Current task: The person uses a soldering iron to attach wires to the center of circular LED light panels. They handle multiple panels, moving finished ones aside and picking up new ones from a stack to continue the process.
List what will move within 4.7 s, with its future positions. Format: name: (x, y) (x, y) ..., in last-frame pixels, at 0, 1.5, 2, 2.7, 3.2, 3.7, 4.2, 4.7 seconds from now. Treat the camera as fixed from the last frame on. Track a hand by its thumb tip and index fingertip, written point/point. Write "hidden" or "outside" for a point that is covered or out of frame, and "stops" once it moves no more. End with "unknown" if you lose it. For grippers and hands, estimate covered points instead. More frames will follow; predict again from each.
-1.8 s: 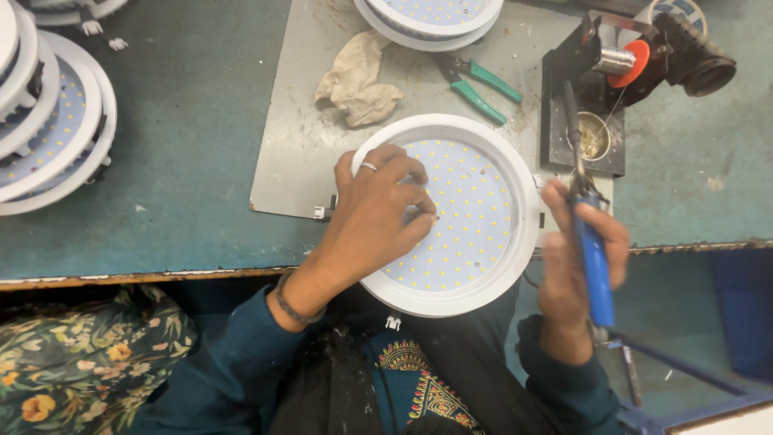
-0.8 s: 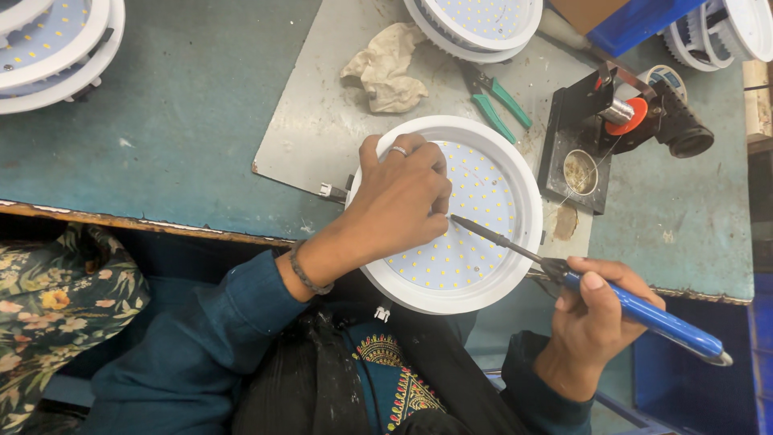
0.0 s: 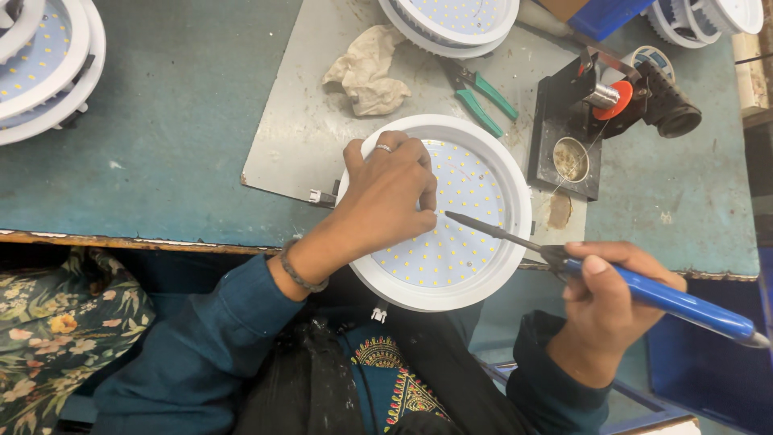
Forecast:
blue-handled soldering iron: (592, 268) (573, 221) (544, 229) (538, 226) (518, 226) (523, 204) (517, 194) (513, 189)
round white LED panel: (435, 213) (433, 216) (456, 44) outside hidden hidden hidden hidden
left hand: (424, 221)/(420, 218) (407, 152)/(398, 119) outside (415, 111)/(421, 89) (402, 205)/(412, 195) (400, 223)/(415, 212) stops
right hand: (593, 262)/(585, 256) (570, 264)/(587, 228) (527, 257)/(548, 228) (519, 258)/(537, 229) (461, 266)/(516, 227) (478, 253)/(518, 206) (477, 245)/(510, 196) (476, 242)/(507, 190)

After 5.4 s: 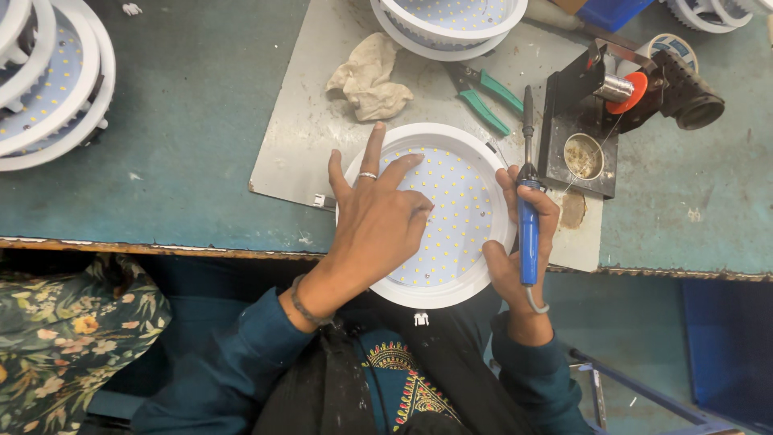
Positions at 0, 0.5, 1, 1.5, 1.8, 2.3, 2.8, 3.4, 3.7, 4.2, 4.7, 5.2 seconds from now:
blue-handled soldering iron: (528, 191) (533, 188) (538, 192) (608, 273) (585, 275) (569, 268) (580, 267) (582, 269) (583, 268) (590, 268) (626, 235) (744, 178)
round white LED panel: (428, 215) (430, 216) (433, 213) (435, 218) (436, 220) (435, 220) (434, 221) (435, 221) (435, 221) (435, 220) (439, 225) (407, 232)
left hand: (423, 219)/(427, 215) (427, 228)/(422, 227) (423, 224)/(417, 223) (422, 227)/(421, 226) (420, 229)/(420, 225) (420, 229)/(419, 227) (420, 230)/(419, 228) (419, 229)/(419, 227) (420, 228)/(421, 227) (420, 228)/(422, 226) (426, 233)/(429, 225) (383, 337)/(382, 301)
right hand: (493, 245)/(521, 192) (496, 242)/(524, 189) (497, 239)/(530, 189) (627, 275)/(626, 257) (594, 267)/(584, 262) (570, 258)/(557, 255) (583, 255)/(576, 258) (581, 259)/(585, 254) (581, 260)/(586, 255) (587, 255)/(575, 258) (649, 247)/(643, 229) outside

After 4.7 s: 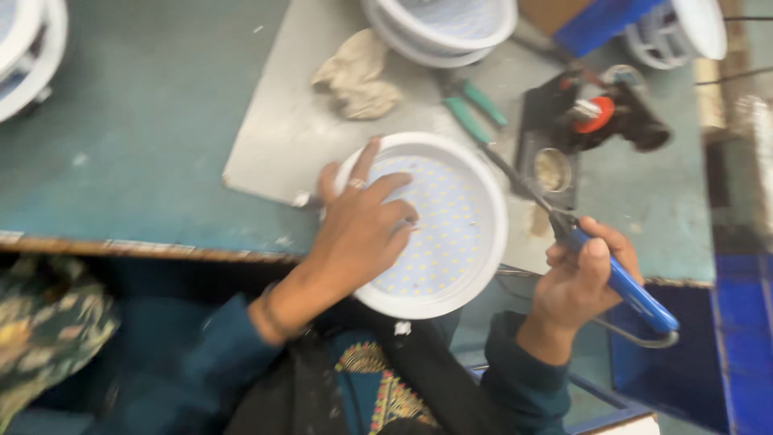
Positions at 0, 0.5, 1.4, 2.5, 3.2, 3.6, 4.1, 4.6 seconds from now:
blue-handled soldering iron: (577, 237) (670, 191) (641, 170) stops
round white LED panel: (414, 225) (384, 230) (403, 219) (377, 227) (390, 217) stops
green-handled wire cutters: (469, 104) (469, 104) (477, 109) (494, 250) (469, 253) stops
left hand: (406, 231)/(408, 224) (358, 338)/(355, 301) (378, 217)/(382, 176) (386, 218)/(386, 217) (395, 216)/(391, 216) stops
right hand: (603, 247)/(596, 232) (694, 195)/(684, 190) (470, 125)/(480, 86) (508, 301)/(458, 240) (468, 285)/(445, 265) (454, 279)/(448, 269) stops

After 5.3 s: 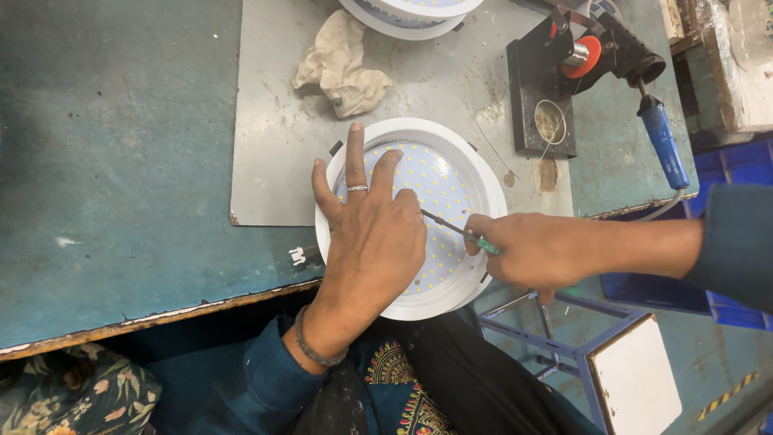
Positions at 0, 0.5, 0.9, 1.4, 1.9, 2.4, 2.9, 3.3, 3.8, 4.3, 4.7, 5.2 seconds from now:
round white LED panel: (406, 219) (406, 221) (401, 226) (403, 229) (399, 236) (407, 247) (436, 225) (431, 232) (427, 230) (427, 229) (437, 225) (430, 227)
green-handled wire cutters: (487, 244) (485, 247) (561, 166) (474, 95) (467, 105) stops
left hand: (412, 213)/(401, 223) (414, 217)/(402, 220) (415, 223)/(406, 224) (409, 233)/(408, 232) (315, 157)/(309, 154) (418, 279)/(423, 251) (448, 245)/(448, 230) (439, 247)/(438, 247) (436, 245)/(431, 245) (438, 244)/(434, 244) (436, 240)/(428, 243) (431, 244)/(427, 242)
right hand: (495, 268)/(476, 251) (488, 276)/(470, 254) (542, 205)/(524, 154) (481, 115)/(483, 60) (490, 207)/(509, 166) (469, 213)/(467, 184) (482, 249)/(516, 207) (476, 256)/(509, 216) stops

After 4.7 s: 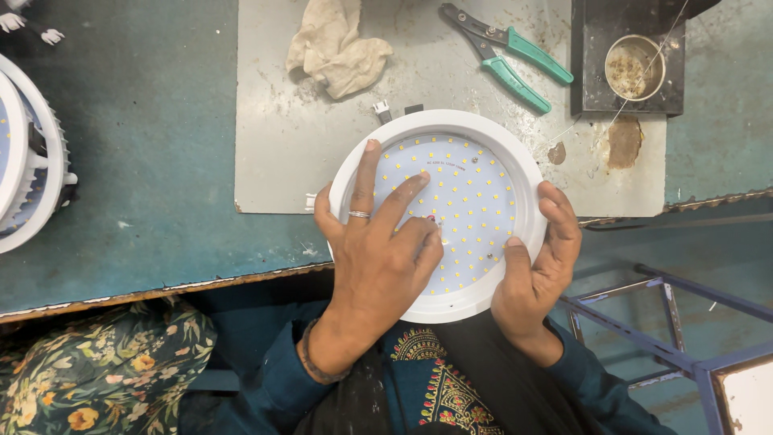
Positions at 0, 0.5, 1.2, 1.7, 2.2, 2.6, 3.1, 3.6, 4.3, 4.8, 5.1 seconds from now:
blue-handled soldering iron: outside outside outside outside outside (743, 183) (746, 192) (766, 222) (737, 185) (772, 218) (657, 258)
round white LED panel: (437, 216) (436, 218) (431, 222) (420, 221) (425, 223) (424, 225) (425, 225) (429, 228) (429, 224) (434, 222) (438, 216)
left hand: (435, 235)/(425, 237) (430, 238)/(426, 236) (423, 235)/(419, 228) (416, 231)/(412, 223) (422, 235)/(419, 225) (423, 237)/(419, 228) (423, 235)/(419, 230) (429, 238)/(422, 231) (427, 234)/(423, 226) (430, 232)/(424, 226) (431, 225)/(424, 218)

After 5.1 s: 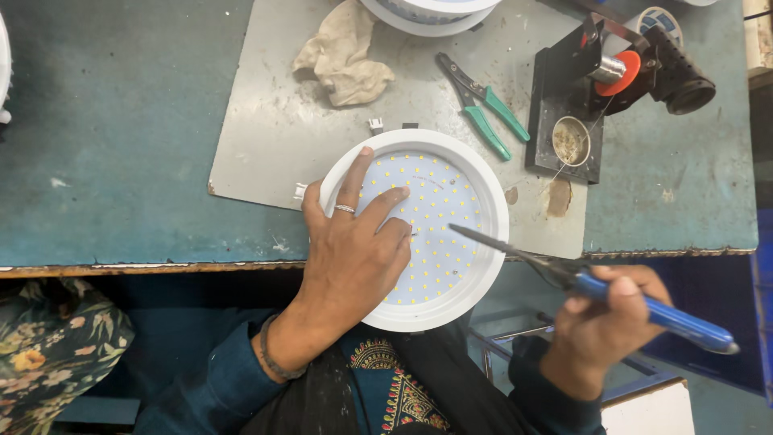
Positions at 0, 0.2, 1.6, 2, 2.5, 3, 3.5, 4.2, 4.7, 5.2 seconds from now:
blue-handled soldering iron: (585, 283) (555, 282) (542, 301) (550, 303) (541, 305) (536, 305) (550, 305) (550, 299) (543, 293) (558, 292)
right hand: (632, 285)/(603, 285) (591, 283)/(568, 280) (571, 300)/(554, 291) (583, 302)/(565, 291) (572, 305)/(559, 294) (566, 305)/(553, 295) (588, 304)/(570, 298) (585, 294)/(568, 285) (576, 289)/(557, 282) (602, 287)/(581, 286)

